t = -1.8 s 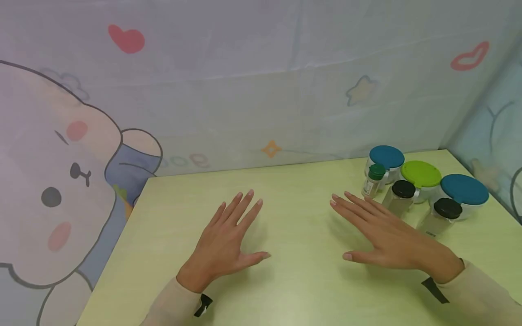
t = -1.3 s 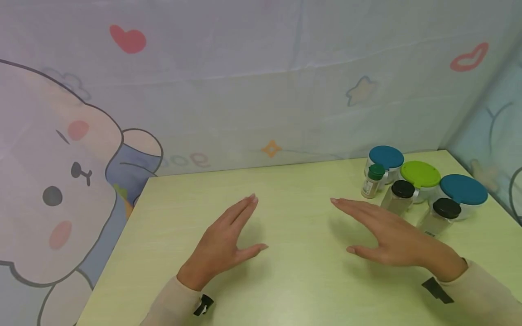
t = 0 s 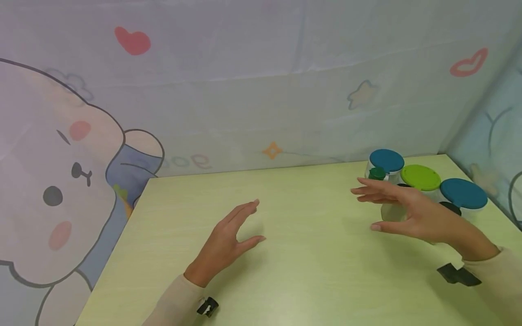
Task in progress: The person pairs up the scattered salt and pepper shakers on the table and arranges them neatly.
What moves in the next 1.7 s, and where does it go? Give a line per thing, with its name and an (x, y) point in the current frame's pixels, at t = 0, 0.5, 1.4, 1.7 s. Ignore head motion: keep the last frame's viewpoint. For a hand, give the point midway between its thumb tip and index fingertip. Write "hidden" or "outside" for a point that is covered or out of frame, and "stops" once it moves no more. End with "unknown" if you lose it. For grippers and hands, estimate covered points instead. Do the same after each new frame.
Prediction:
left hand: (260, 217) (261, 217) (266, 217) (272, 215)
right hand: (358, 202) (367, 196) (377, 183) (381, 180)

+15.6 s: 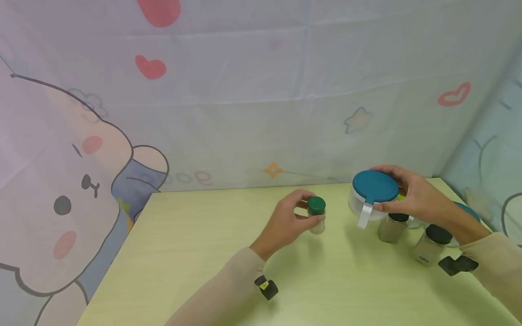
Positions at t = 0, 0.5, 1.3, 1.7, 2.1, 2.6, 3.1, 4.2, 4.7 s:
small green-capped shaker: (316, 213) (310, 222) (297, 234) (291, 238) (288, 243) (285, 246) (283, 250) (271, 254) (270, 255)
blue-lidded seasoning container with handle: (374, 194) (366, 202) (352, 214) (345, 219) (341, 224) (336, 230) (329, 235) (314, 241) (309, 241)
left hand: (316, 207) (310, 215) (298, 227) (291, 231) (289, 235) (287, 239) (284, 243) (273, 246) (271, 248)
right hand: (364, 186) (357, 193) (344, 204) (337, 209) (333, 213) (328, 220) (321, 226) (307, 231) (302, 230)

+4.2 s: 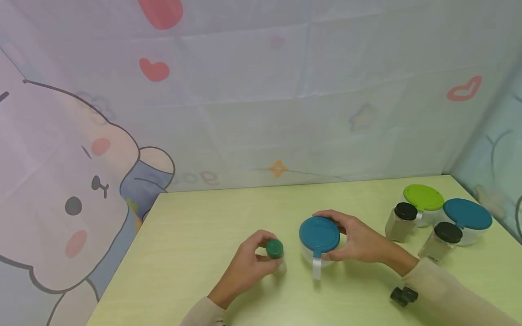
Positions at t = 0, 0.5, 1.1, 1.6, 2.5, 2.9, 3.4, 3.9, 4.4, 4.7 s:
small green-capped shaker: (276, 254) (274, 255) (267, 257) (262, 259) (248, 260) (243, 261) (240, 261) (237, 261) (233, 261) (230, 262)
blue-lidded seasoning container with handle: (319, 241) (314, 241) (306, 241) (299, 242) (286, 243) (279, 243) (273, 245) (265, 245) (258, 245) (254, 245)
left hand: (277, 246) (275, 247) (269, 249) (264, 250) (250, 251) (246, 252) (242, 252) (239, 250) (236, 251) (232, 250)
right hand: (312, 230) (307, 230) (300, 230) (293, 231) (280, 233) (274, 234) (269, 235) (262, 236) (255, 236) (251, 236)

